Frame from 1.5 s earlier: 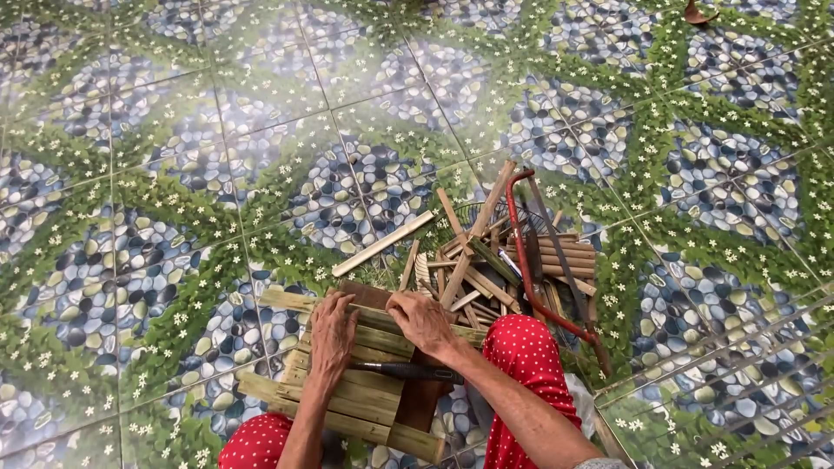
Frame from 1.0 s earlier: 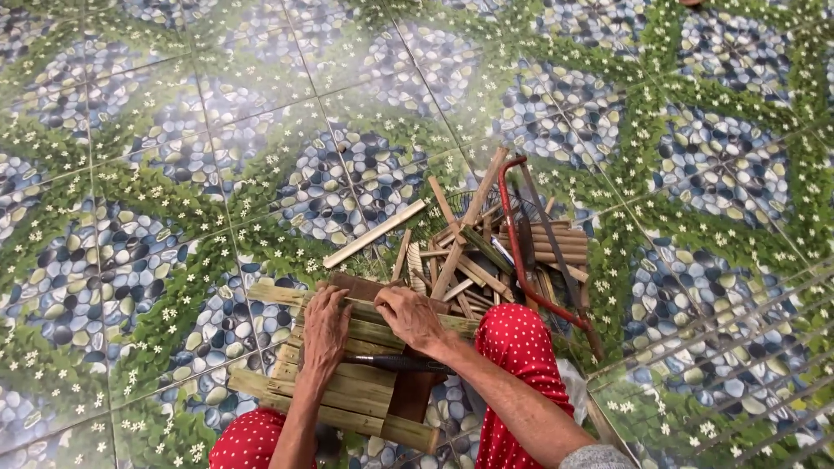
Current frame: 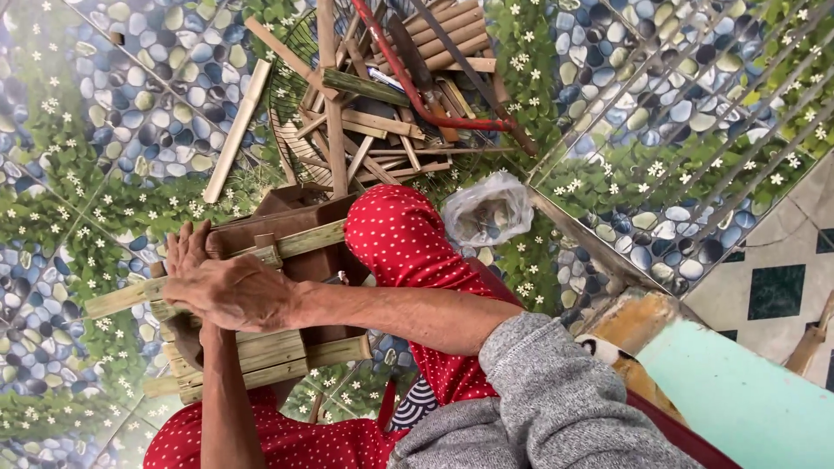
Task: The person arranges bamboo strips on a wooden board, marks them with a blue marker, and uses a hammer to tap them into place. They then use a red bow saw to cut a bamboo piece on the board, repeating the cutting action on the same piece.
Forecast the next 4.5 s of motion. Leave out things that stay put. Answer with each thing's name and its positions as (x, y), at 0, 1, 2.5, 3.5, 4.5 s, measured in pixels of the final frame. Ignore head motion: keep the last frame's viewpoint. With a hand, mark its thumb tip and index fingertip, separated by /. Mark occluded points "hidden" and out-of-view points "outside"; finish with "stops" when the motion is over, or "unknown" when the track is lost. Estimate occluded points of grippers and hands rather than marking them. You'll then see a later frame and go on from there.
bamboo slat panel: (241, 313) (216, 308) (225, 325) (230, 318) (236, 316)
left hand: (194, 234)/(188, 243) (197, 320)/(206, 334) (202, 232)/(205, 226) (199, 224)/(202, 217) (142, 270)/(117, 250)
right hand: (188, 305)/(202, 315) (161, 339)/(168, 349) (401, 152)/(396, 153) (358, 161)/(363, 163) (181, 192)/(173, 177)

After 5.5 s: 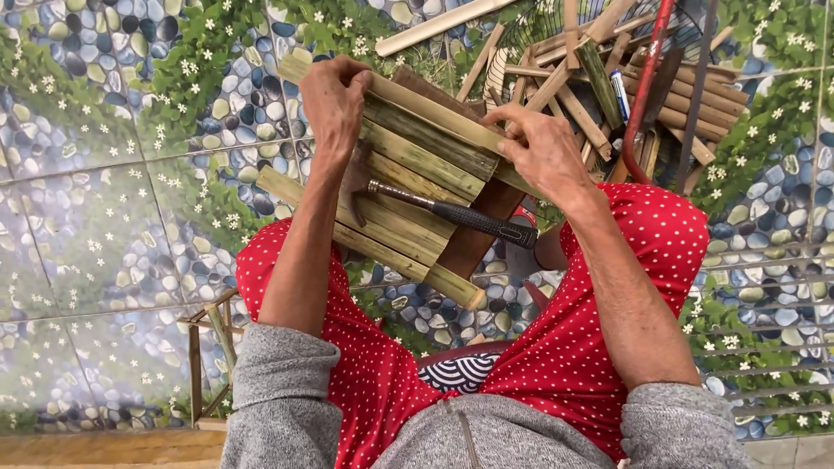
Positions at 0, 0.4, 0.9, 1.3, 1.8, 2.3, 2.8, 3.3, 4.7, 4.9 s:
right hand: (495, 145)/(486, 119) (503, 136)/(486, 122) (497, 140)/(482, 126) (488, 145)/(481, 129) (482, 140)/(480, 128) (481, 132)/(478, 129) (486, 135)/(485, 130) stops

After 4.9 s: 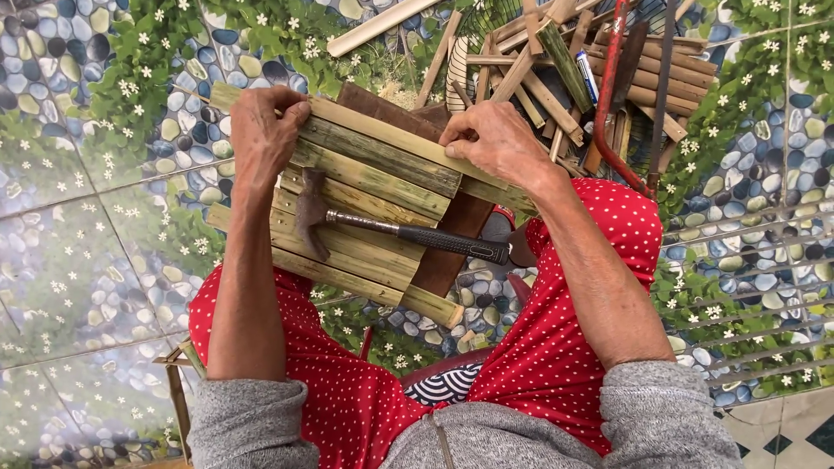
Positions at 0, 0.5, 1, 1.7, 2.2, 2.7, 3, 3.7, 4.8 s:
pale bamboo strip: (379, 132) (372, 127) (367, 123) (362, 121) (366, 123) (364, 121) (365, 123) (377, 133) (431, 157)
left hand: (304, 105)/(308, 101) (301, 105)/(304, 96) (283, 94)/(270, 65) (275, 94)/(263, 68) (249, 138)/(183, 115) (317, 271)/(283, 269) (326, 266)/(278, 270) (307, 265)/(274, 244) (286, 176)/(256, 136)
right hand: (449, 151)/(442, 148) (443, 148)/(440, 142) (408, 134)/(406, 130) (408, 137)/(413, 135) (416, 150)/(417, 135) (425, 140)/(413, 137) (414, 145)/(411, 132) (426, 165)/(418, 152) (437, 216)/(442, 202)

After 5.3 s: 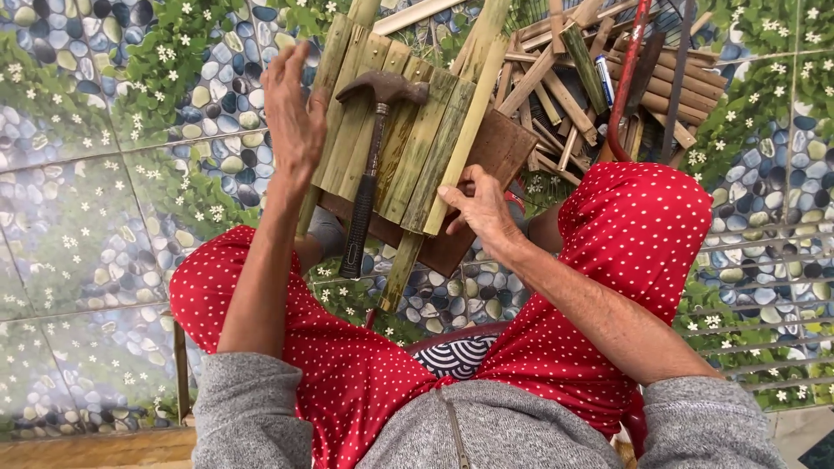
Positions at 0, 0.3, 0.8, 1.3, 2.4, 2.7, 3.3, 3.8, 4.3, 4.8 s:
bamboo slat panel: (388, 133) (385, 129) (391, 133) (405, 139) (396, 151) (390, 147) (390, 149) (390, 149) (391, 144) (390, 133)
pale bamboo strip: (465, 137) (468, 132) (469, 139) (476, 158) (497, 148) (488, 146) (483, 160) (479, 160) (474, 164) (482, 155)
claw hammer with black grip: (369, 172) (377, 135) (373, 184) stops
left hand: (315, 87)/(300, 41) (393, 169)/(403, 153) (316, 106)/(312, 100) (333, 120)/(324, 102) (422, 217)/(434, 210) (406, 233)/(406, 234) (420, 247)/(405, 237) (420, 247)/(407, 238) (421, 249)/(406, 238) (450, 239)/(452, 215)
right hand: (441, 189)/(453, 187) (438, 189)/(450, 178) (438, 193)/(462, 162) (442, 209)/(455, 190) (519, 109)/(519, 90) (503, 113)/(538, 80) (496, 124)/(506, 107) (489, 131)/(498, 120) (486, 132)/(495, 130) (485, 132)/(494, 126)

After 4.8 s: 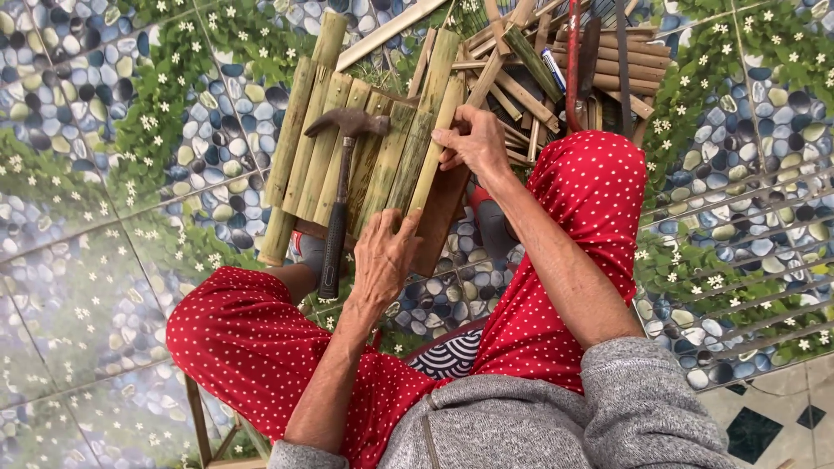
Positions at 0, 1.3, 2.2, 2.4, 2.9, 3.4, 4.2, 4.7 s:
blue and white marker: (554, 70) (554, 70) (554, 70) (554, 70) (554, 70) (554, 70) (552, 58) (529, 112)
left hand: (420, 237)/(417, 213) (415, 232)/(416, 207) (414, 231)/(415, 208) (413, 231)/(415, 207) (417, 225)/(418, 198) (423, 203)/(435, 165) (431, 202)/(435, 171) (429, 199)/(436, 163)
right hand: (433, 133)/(442, 127) (439, 108)/(437, 113) (443, 104)/(435, 110) (438, 111)/(433, 103) (437, 111)/(437, 108) (443, 109)/(438, 101) (556, 87)/(558, 59) (549, 85)/(549, 79)

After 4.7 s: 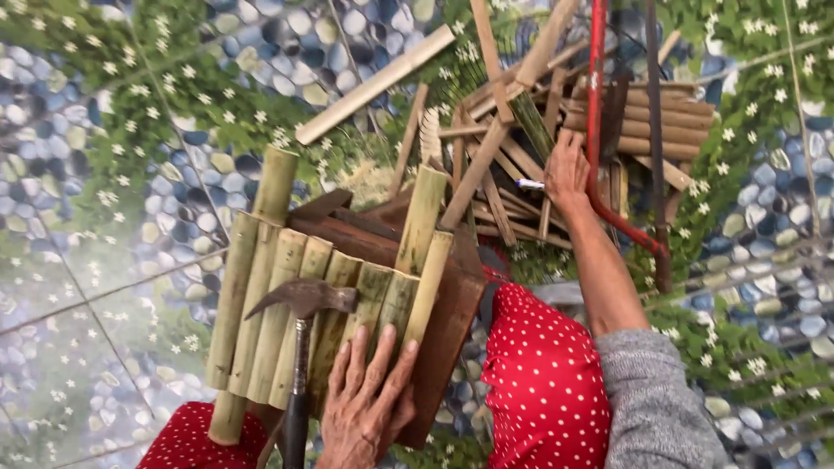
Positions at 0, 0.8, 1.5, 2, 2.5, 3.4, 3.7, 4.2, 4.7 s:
blue and white marker: (537, 185) (563, 156) (469, 295) (461, 299) (466, 300) (458, 299) (530, 251) (535, 180) hidden
right hand: (562, 152)/(561, 146) (550, 147)/(560, 145) (430, 319)/(433, 308) (423, 318)/(427, 312) (428, 318)/(431, 313) (418, 315)/(424, 311) (508, 253)/(510, 251) (520, 188)/(537, 173) (429, 226)/(436, 230)

